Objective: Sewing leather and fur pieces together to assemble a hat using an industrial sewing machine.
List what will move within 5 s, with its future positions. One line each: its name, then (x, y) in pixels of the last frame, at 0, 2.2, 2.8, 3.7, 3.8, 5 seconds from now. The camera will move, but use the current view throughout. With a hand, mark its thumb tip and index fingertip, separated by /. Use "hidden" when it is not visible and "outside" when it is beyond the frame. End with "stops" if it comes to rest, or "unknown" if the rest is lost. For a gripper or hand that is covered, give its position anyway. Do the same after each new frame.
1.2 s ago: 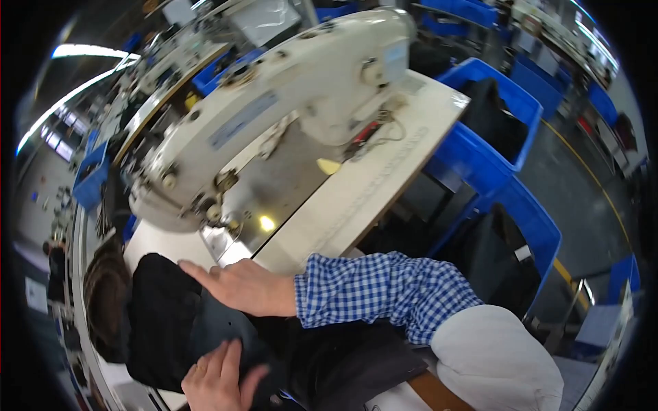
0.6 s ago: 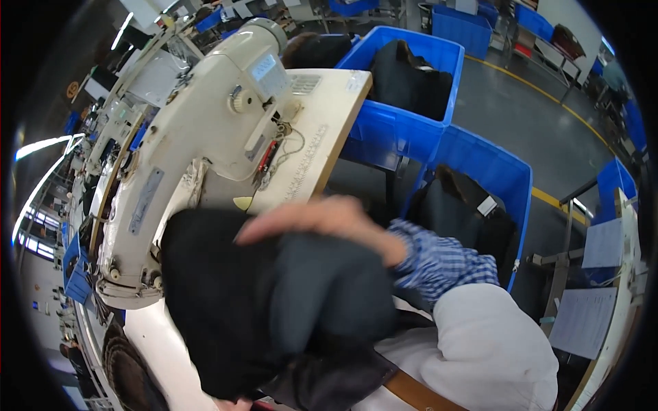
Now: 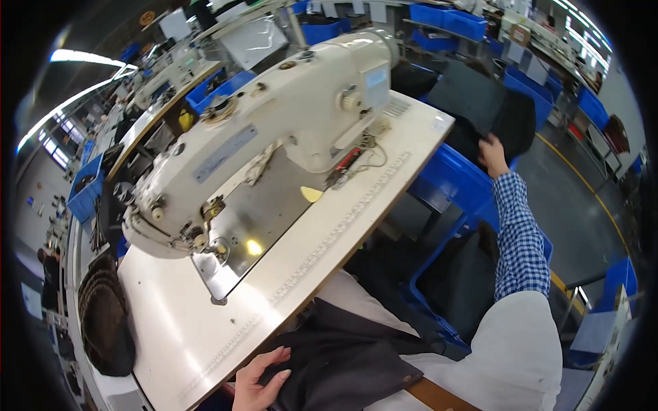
black and teal leather hat panel: (481, 108) hidden (439, 147) hidden hidden hidden
black and teal leather hat panel: hidden outside (196, 338) (205, 346) stops
yellow tailor's chalk: (311, 193) (311, 193) (308, 200) (215, 319) (213, 320) (193, 321)
left hand: (288, 373)/(283, 348) outside (228, 328)/(201, 303) (250, 371)/(231, 346) (250, 371)/(231, 346) (232, 373)/(205, 353)
right hand: (480, 140)/(484, 135) (244, 319)/(230, 323) (322, 212)/(308, 190) (228, 314)/(221, 307) (227, 318)/(219, 309) (213, 318)/(204, 313)

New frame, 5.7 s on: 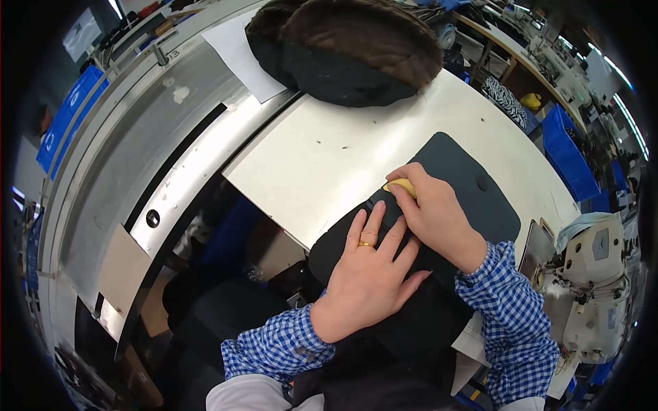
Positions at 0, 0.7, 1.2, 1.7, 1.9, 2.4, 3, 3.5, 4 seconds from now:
black and teal leather hat panel: (427, 234) (420, 234) (410, 235) (430, 242) (427, 290) (452, 317) (452, 326) (455, 331) hidden
yellow tailor's chalk: (402, 186) (467, 237) (535, 309) (559, 340) stops
brown fur and black hat lining: (358, 54) (358, 54) (362, 44) (362, 125) (348, 120) (447, 196) (443, 211) stops
stack of brown fur hat linings: (329, 43) (329, 43) (329, 43) (329, 43) (329, 43) (329, 43) (350, 37) (325, 37) (336, 41)
left hand: (422, 275)/(419, 239) (407, 255)/(408, 229) (387, 100)/(382, 95) (406, 217)/(410, 191) (391, 202)/(393, 193) (512, 222)/(511, 215) (346, 68)/(342, 58) (253, 91)/(244, 80) (385, 69)/(395, 41)
right hand: (395, 188)/(397, 178) (464, 242)/(465, 230) (555, 331)/(560, 325) (423, 327)/(423, 302) (456, 358)/(464, 340) (487, 359)/(497, 349) (475, 373)/(483, 351) (477, 377)/(481, 357) unknown

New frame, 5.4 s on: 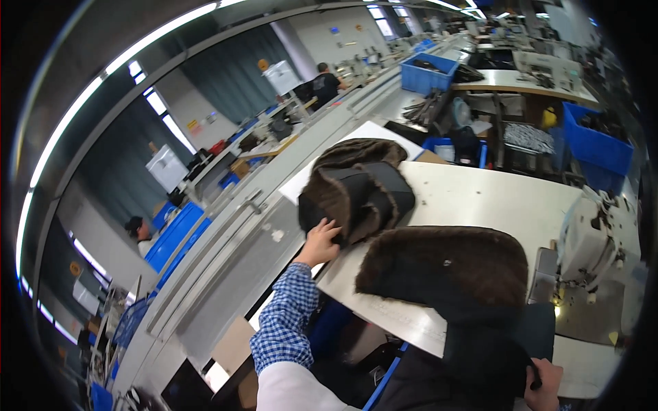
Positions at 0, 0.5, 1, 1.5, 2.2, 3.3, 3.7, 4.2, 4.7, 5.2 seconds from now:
black and teal leather hat panel: (497, 349) (497, 352) (522, 363) (516, 344) (515, 343) (513, 341) (493, 365) (495, 373) (489, 362) (483, 358)
stack of brown fur hat linings: (355, 193) (344, 196) (358, 190) (358, 190) (358, 190) (342, 195) (336, 207) stops
left hand: (332, 244)/(337, 225) (379, 237)/(369, 215) outside outside outside (377, 215)/(369, 199) (495, 410)/(534, 354) (470, 386)/(461, 380) (447, 371)/(450, 363) (438, 351)/(445, 341)
right hand: (530, 369)/(532, 361) (538, 367)/(543, 358) (559, 369)/(560, 368) (552, 364)/(554, 357) (557, 348)/(559, 341) (550, 349)/(559, 339) (538, 385)/(543, 371) (574, 364)/(572, 352) (575, 344)/(569, 344) (556, 355)/(555, 345)

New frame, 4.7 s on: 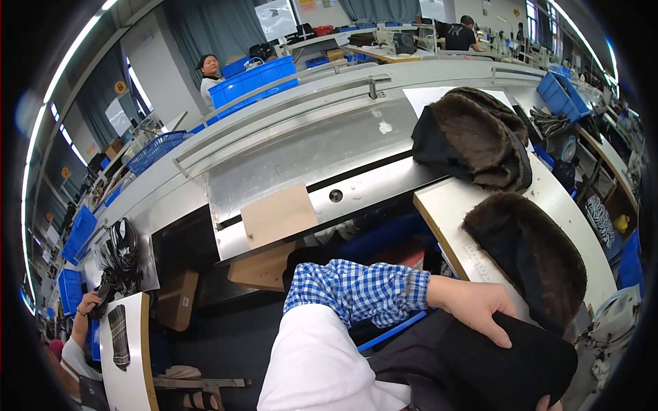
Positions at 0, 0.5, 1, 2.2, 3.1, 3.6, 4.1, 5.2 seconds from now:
black and teal leather hat panel: (506, 362) (513, 353) (509, 353) (512, 369) (510, 339) (508, 302) (611, 114) (532, 322)
brown fur and black hat lining: (526, 259) (526, 259) (526, 259) (526, 259) (526, 259) (540, 245) (515, 268) (518, 247)
stack of brown fur hat linings: (473, 139) (473, 139) (477, 134) (490, 143) stops
left hand: (508, 345)/(504, 340) (514, 322)/(512, 317) (497, 200)/(494, 166) (500, 182)/(505, 164) (521, 313)/(523, 303) (503, 282)/(503, 276) (590, 119)/(587, 99) (510, 355)/(525, 344)
right hand: (550, 397)/(542, 395) (546, 392)/(544, 385) (534, 390)/(524, 395) (526, 405)/(522, 404) (539, 351)/(522, 352) (551, 312)/(551, 297) (508, 328)/(515, 320) (504, 394)/(509, 390)

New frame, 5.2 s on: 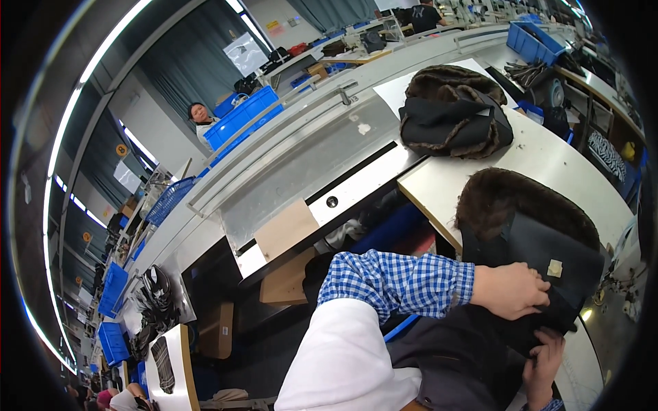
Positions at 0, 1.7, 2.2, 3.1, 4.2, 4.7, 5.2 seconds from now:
black and teal leather hat panel: (545, 277) (534, 296) (551, 263) (532, 314) (536, 298) stops
brown fur and black hat lining: (514, 206) (517, 214) (517, 214) (564, 270) (510, 195) (503, 193) (508, 190)
left hand: (529, 316)/(544, 302) (529, 284)/(562, 270) (552, 184)/(568, 172) (556, 304)/(565, 292) (563, 301)/(571, 290) (563, 302)/(573, 288) (571, 285)/(578, 284)
right hand: (535, 359)/(538, 354) (543, 351)/(548, 346) (541, 340)/(547, 332) (597, 307)/(579, 302) (558, 315)/(556, 307) (563, 318)/(557, 311) (562, 315)/(558, 313)

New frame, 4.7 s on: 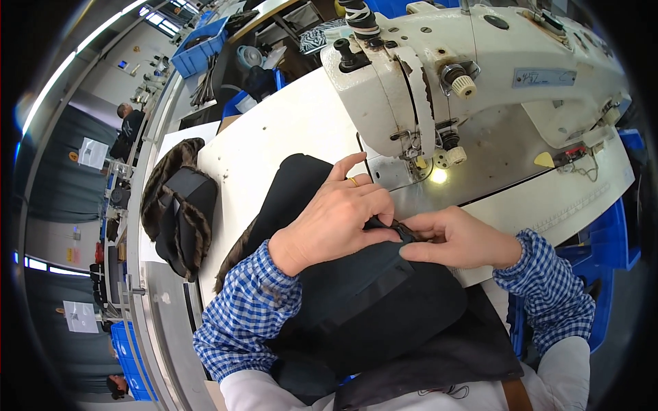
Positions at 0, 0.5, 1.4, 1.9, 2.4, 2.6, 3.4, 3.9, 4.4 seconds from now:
black and teal leather hat panel: (360, 288) (361, 282) (349, 255) (367, 249) (372, 240) (376, 232) (341, 220) (336, 227) (324, 242)
brown fur and black hat lining: (239, 257) (237, 250) (234, 237) (240, 238) (247, 220) (255, 204) (251, 234) (246, 240) (243, 239)
left hand: (391, 238)/(379, 224) (376, 221)/(381, 211) (372, 190)/(375, 186) (381, 178)/(376, 168) (393, 164)/(395, 124) (395, 154)/(400, 120) (427, 274)/(414, 200) (381, 254)/(403, 205) (388, 227)/(399, 193)
right hand: (410, 248)/(400, 245) (406, 247)/(403, 244) (392, 215)/(388, 223) (403, 205)/(411, 222) (419, 189)/(426, 188) (418, 182)/(426, 180) (416, 208)/(420, 234) (434, 245)/(423, 236) (431, 240)/(426, 223)

